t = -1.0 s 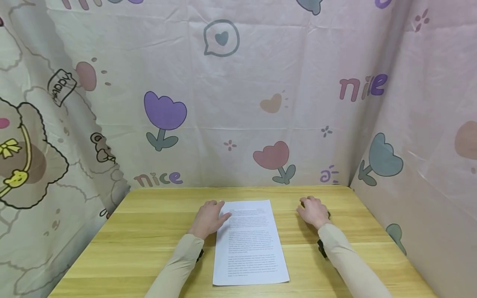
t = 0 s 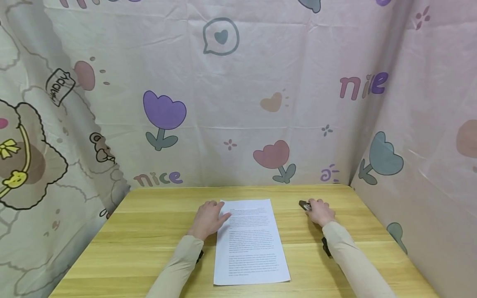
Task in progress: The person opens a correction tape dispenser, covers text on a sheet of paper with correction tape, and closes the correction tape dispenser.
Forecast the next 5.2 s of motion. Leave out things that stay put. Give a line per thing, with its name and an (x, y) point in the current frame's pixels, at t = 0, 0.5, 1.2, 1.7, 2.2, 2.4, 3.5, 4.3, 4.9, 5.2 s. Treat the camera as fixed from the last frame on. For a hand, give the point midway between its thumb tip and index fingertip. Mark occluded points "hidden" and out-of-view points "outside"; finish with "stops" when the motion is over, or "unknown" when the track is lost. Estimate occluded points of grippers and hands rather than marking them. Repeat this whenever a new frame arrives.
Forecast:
correction tape dispenser: (309, 207) (305, 204) (294, 204) (283, 201) (269, 205) (266, 205) (257, 212) (256, 210) (265, 207) (263, 206)
small dark dispenser cap: (302, 203) (298, 199) (285, 200) (273, 197) (258, 200) (254, 201) (242, 209) (234, 204) (214, 209) (208, 212)
left hand: (222, 211) (222, 211) (225, 211) (228, 209) (233, 210) (236, 210) (242, 214) (236, 207) (217, 214) (207, 217)
right hand: (305, 208) (301, 207) (288, 208) (274, 205) (261, 208) (258, 210) (244, 218) (247, 216) (256, 210) (257, 210)

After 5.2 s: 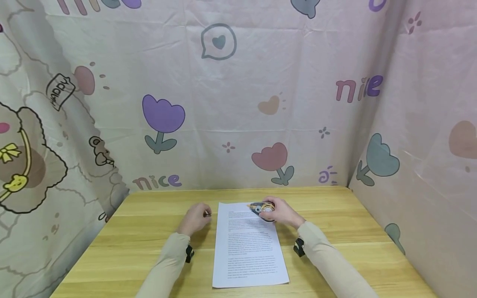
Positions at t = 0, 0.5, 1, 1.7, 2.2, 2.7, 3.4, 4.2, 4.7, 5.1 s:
correction tape dispenser: (262, 208) (262, 209) (264, 205) (260, 206) (253, 205) (252, 206) (252, 207) (252, 208) stops
small dark dispenser cap: (206, 214) hidden hidden hidden (196, 224) stops
left hand: (206, 220) (193, 225) (193, 227) (213, 220) (229, 228) (230, 232) stops
right hand: (255, 212) (255, 214) (256, 209) (253, 213) (246, 213) (246, 213) (246, 213) (245, 214) (244, 213) (241, 215)

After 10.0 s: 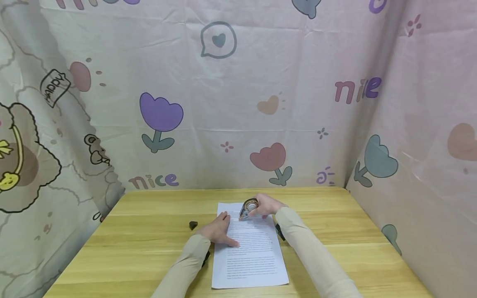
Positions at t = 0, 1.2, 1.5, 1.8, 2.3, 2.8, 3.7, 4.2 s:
correction tape dispenser: (248, 207) (251, 207) (251, 208) (251, 207) (253, 207) (256, 207) stops
right hand: (246, 215) (248, 216) (249, 216) (249, 216) (251, 215) (253, 216) stops

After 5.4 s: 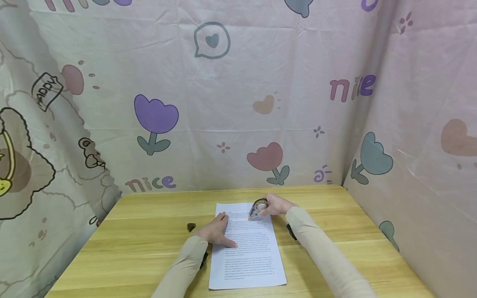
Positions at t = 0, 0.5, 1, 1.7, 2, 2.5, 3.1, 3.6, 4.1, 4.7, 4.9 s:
correction tape dispenser: (258, 208) (259, 207) (260, 208) (261, 207) (262, 207) (263, 207) (264, 207) (265, 207) (268, 203) stops

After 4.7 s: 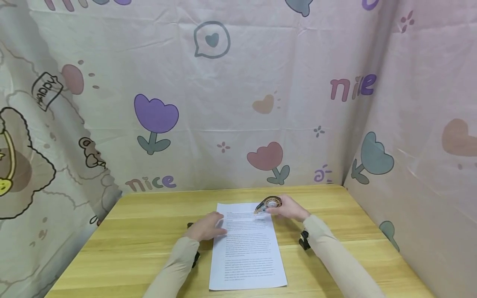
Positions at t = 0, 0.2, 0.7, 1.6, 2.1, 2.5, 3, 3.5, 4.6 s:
correction tape dispenser: (268, 204) (269, 204) (266, 206) (260, 207) (255, 209) (253, 210) (252, 212) (248, 214) (257, 215)
small dark dispenser cap: (189, 225) hidden hidden (209, 218) (224, 214) (231, 212) (236, 213) (234, 215) (246, 212)
left hand: (219, 228) (203, 232) (187, 234) (209, 225) (224, 218) (231, 215) (235, 217) (235, 220) (225, 218)
right hand: (262, 213) (263, 213) (260, 215) (253, 212) (249, 214) (247, 215) (245, 217) (243, 219) (251, 219)

